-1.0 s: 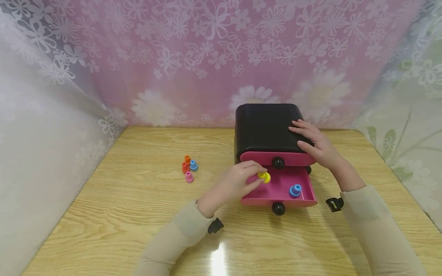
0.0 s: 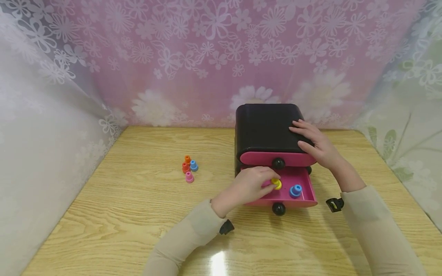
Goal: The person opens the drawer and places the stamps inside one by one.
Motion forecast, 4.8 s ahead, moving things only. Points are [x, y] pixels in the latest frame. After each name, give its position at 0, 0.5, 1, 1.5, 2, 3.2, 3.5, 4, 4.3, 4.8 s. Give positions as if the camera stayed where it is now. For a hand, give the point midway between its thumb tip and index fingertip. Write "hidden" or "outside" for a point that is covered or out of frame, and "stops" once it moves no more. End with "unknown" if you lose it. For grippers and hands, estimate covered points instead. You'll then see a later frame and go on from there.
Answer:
yellow stamp: [277, 184] [274, 191] [272, 193] [274, 188] [275, 186] [273, 189] stops
left hand: [282, 184] [279, 190] [278, 194] [280, 189] [281, 186] [264, 179] [252, 177] [224, 174] [211, 173] [201, 172]

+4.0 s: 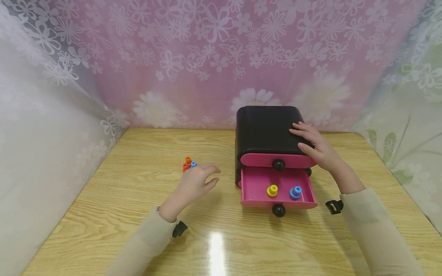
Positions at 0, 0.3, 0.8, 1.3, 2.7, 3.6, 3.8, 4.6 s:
pink stamp: [189, 179] [189, 179] [189, 179] [189, 179] [190, 179] [191, 178] [192, 178] [203, 174]
left hand: [224, 176] [211, 175] [201, 173] [197, 172] [196, 175] [197, 176] [199, 175] [210, 173]

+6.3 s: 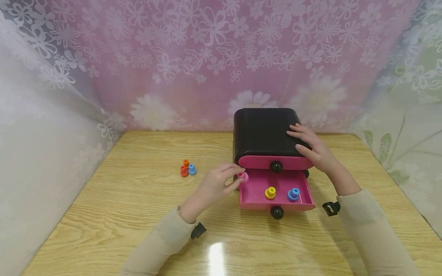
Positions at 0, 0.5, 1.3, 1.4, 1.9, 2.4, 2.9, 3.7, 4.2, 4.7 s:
pink stamp: [243, 177] [253, 182] [254, 191] stops
left hand: [248, 175] [260, 182] [262, 189] [262, 190] [261, 191] [260, 192] [264, 189] [283, 210] [289, 217] [291, 220]

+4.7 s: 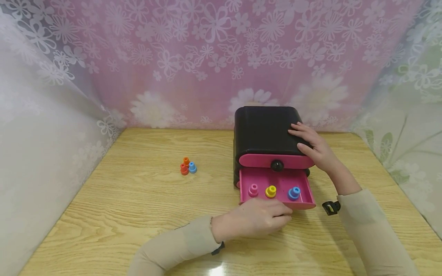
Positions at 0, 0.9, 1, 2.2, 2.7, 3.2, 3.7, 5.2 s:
yellow stamp: [271, 192] [271, 192] [271, 192] [271, 188] [270, 183] [268, 176] [267, 173] hidden
pink stamp: [253, 190] [253, 190] [253, 190] [254, 186] [253, 180] [252, 176] [252, 172] hidden
pink drawer with black knob: [276, 198] [276, 198] [276, 198] [276, 196] [276, 190] [275, 184] [274, 180] [273, 174]
left hand: [292, 219] [288, 216] [288, 216] [285, 211] [284, 203] [283, 197] [282, 191] [279, 183]

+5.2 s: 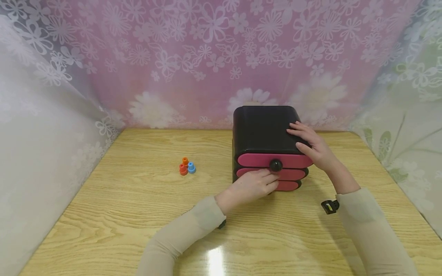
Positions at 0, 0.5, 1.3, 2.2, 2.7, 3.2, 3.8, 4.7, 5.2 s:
pink drawer with black knob: [278, 186] [278, 186] [278, 186] [267, 192] [267, 195] [269, 199] [270, 204] stops
left hand: [278, 183] [280, 193] [278, 197] [270, 197] [268, 201] [269, 209] [274, 223] [274, 226] [272, 217]

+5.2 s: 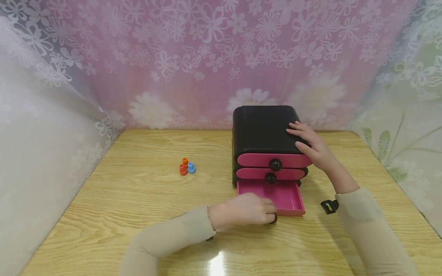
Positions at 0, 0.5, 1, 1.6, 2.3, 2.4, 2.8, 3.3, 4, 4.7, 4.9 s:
red stamp: [183, 170] [183, 170] [183, 170] [183, 170] [183, 170] [183, 170] [184, 169] [184, 170] [185, 172] [189, 176] [194, 177]
left hand: [272, 214] [250, 200] [229, 184] [205, 170] [191, 167] [191, 167] [192, 170] [191, 173] [191, 172] [195, 173] [199, 176]

